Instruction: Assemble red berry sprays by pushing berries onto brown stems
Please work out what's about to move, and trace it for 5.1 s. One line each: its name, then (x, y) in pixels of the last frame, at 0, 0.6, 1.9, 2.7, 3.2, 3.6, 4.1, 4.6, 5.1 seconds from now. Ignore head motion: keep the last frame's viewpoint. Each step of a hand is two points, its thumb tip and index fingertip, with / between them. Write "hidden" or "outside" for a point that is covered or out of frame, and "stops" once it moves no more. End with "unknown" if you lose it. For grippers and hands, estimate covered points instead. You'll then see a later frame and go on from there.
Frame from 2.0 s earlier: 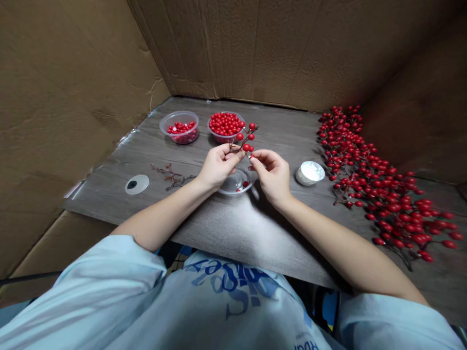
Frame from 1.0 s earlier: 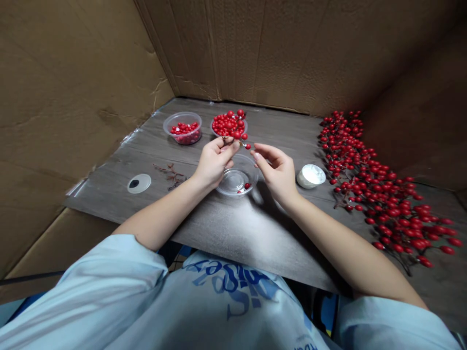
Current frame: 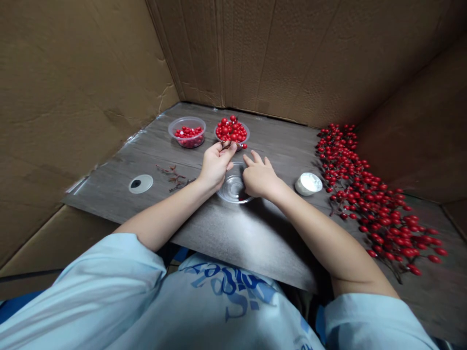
brown stem with red berries: (231, 133) (242, 140) (252, 147) (252, 146) (261, 151) (290, 169) (328, 183) (341, 185) (334, 186)
single red berry: hidden (256, 168) (255, 162) (257, 159) (263, 164) hidden hidden hidden hidden
left hand: (241, 142)/(232, 146) (247, 151)/(241, 150) (249, 161)/(248, 157) (248, 158)/(248, 156) (249, 154)/(252, 155) (274, 169)/(276, 171) (312, 187)/(305, 186) (320, 177)/(319, 177) (314, 177)/(308, 181)
right hand: (249, 187)/(241, 177) (257, 169)/(257, 167) (256, 165)/(254, 164) (258, 162)/(255, 160) (278, 149)/(276, 150) (307, 172)/(306, 168) (353, 181)/(349, 182) (361, 188)/(358, 187) (349, 193)/(351, 191)

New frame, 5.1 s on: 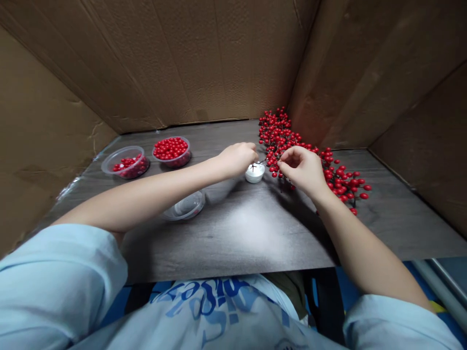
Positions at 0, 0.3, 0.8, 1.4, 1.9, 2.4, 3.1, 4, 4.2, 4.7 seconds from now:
brown stem with red berries: (269, 163) (269, 165) (269, 169) (269, 168) (268, 165) (268, 163) (195, 135) (140, 142) (140, 142) (147, 142)
left hand: (251, 161)/(250, 166) (255, 163)/(251, 168) (256, 165)/(253, 167) (258, 166)/(257, 167) (254, 162)/(252, 166) (252, 160)/(252, 163) (201, 155)/(196, 154) (158, 156)/(155, 159) (159, 156)/(155, 159) (161, 158)/(157, 159)
right hand: (279, 165)/(281, 163) (281, 167)/(279, 166) (279, 170)/(278, 170) (278, 169)/(277, 169) (280, 166)/(280, 167) (278, 164)/(282, 162) (250, 135)/(252, 139) (191, 203)/(185, 191) stops

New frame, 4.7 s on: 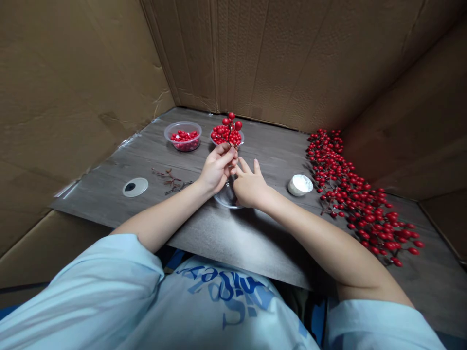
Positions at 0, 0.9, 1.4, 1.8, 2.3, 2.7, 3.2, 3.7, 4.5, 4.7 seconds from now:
brown stem with red berries: (232, 131) (236, 136) (244, 138) (245, 141) (250, 145) (256, 155) stops
single red berry: hidden (264, 158) (265, 159) (263, 160) (264, 159) (259, 163) (259, 164) (258, 164) stops
left hand: (237, 150)/(232, 149) (245, 154)/(238, 154) (249, 158)/(243, 158) (252, 159)/(243, 159) (253, 162)/(246, 162) (257, 169)/(249, 174) stops
right hand: (238, 194)/(232, 183) (265, 161)/(264, 158) (266, 161)/(262, 155) (264, 162)/(261, 158) (261, 161)/(262, 156) (258, 167)/(258, 162) (257, 168)/(258, 163) stops

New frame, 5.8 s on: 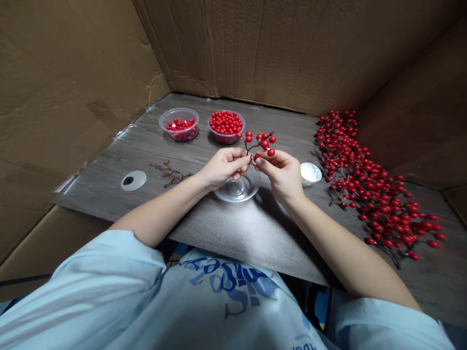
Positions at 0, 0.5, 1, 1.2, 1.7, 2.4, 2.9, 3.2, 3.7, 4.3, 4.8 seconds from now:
brown stem with red berries: (255, 145) (256, 145) (256, 146) (255, 144) (236, 113) (206, 105) (211, 101) (210, 103) (197, 134) (192, 133) (207, 137)
clear plastic bowl, nearly empty: (236, 185) (236, 185) (236, 185) (236, 185) (236, 185) (242, 176) (253, 167) (263, 159) (266, 138) (233, 125) (225, 123)
plastic bowl full of red berries: (226, 125) (226, 125) (226, 125) (226, 125) (226, 125) (226, 125) (226, 125) (229, 126) (221, 148) (219, 150) (225, 151)
left hand: (258, 159)/(250, 164) (258, 160)/(251, 163) (258, 161)/(250, 163) (259, 158)/(249, 162) (242, 132)/(234, 139) (213, 120)/(213, 124) (217, 116)/(219, 120) (216, 119)/(218, 123) (205, 149)/(204, 153) (203, 147)/(198, 149) (211, 150)/(209, 152)
right hand: (255, 160)/(259, 155) (254, 160)/(258, 156) (254, 161)/(259, 160) (254, 160)/(258, 156) (256, 162)/(256, 156) (258, 161)/(255, 158) (266, 154)/(264, 150) (275, 147)/(273, 145) (284, 134)/(280, 129) (249, 122)/(249, 121) (236, 139)/(233, 133)

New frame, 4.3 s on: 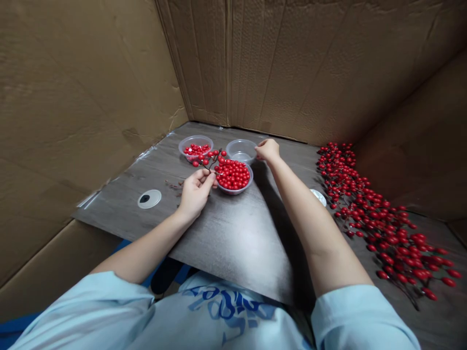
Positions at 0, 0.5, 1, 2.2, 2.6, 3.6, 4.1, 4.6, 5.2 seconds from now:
brown stem with red berries: (210, 161) (223, 165) (248, 164) (263, 183) (265, 187) (265, 196) (266, 200) stops
single red berry: hidden hidden hidden (269, 195) (268, 197) (269, 205) (269, 211) stops
left hand: (219, 174)/(213, 174) (225, 176)/(223, 177) (254, 179)/(251, 178) (256, 193)/(254, 195) (256, 192)/(253, 198) (257, 201)/(258, 205) (259, 207)/(259, 209) stops
right hand: (256, 150)/(256, 148) (245, 165)/(243, 160) (245, 168)/(243, 171) (270, 197)/(268, 192) (268, 197)/(269, 195) (270, 207)/(271, 205) (268, 212)/(270, 212) stops

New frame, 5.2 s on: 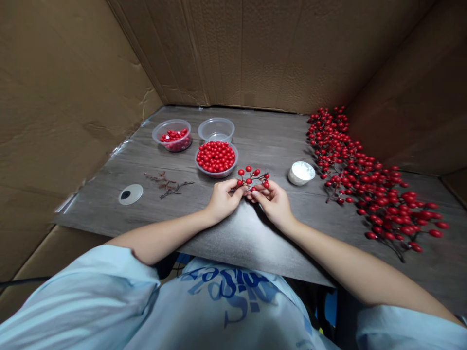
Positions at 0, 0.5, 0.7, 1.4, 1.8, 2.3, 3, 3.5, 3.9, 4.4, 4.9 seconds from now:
brown stem with red berries: (252, 180) (246, 169) (224, 146) (201, 128) (218, 142) (228, 156) (234, 162) (241, 152) (288, 179) (329, 203) (352, 201)
single red berry: (254, 189) (253, 178) hidden hidden hidden hidden hidden hidden hidden hidden hidden
left hand: (246, 187)/(247, 190) (244, 178)/(243, 182) (226, 157)/(222, 161) (205, 142)/(206, 147) (215, 149)/(214, 154) (218, 160)/(220, 157) (219, 164)/(225, 165) (242, 162)/(236, 167) (294, 197)/(284, 198) (337, 228)/(331, 219) (341, 233)/(342, 215)
right hand: (250, 191)/(255, 190) (249, 190)/(254, 179) (247, 174)/(250, 170) (219, 149)/(221, 150) (231, 157)/(233, 151) (229, 165)/(234, 162) (230, 167)/(232, 165) (249, 172)/(254, 158) (276, 204)/(276, 200) (315, 224)/(315, 220) (351, 219)/(348, 218)

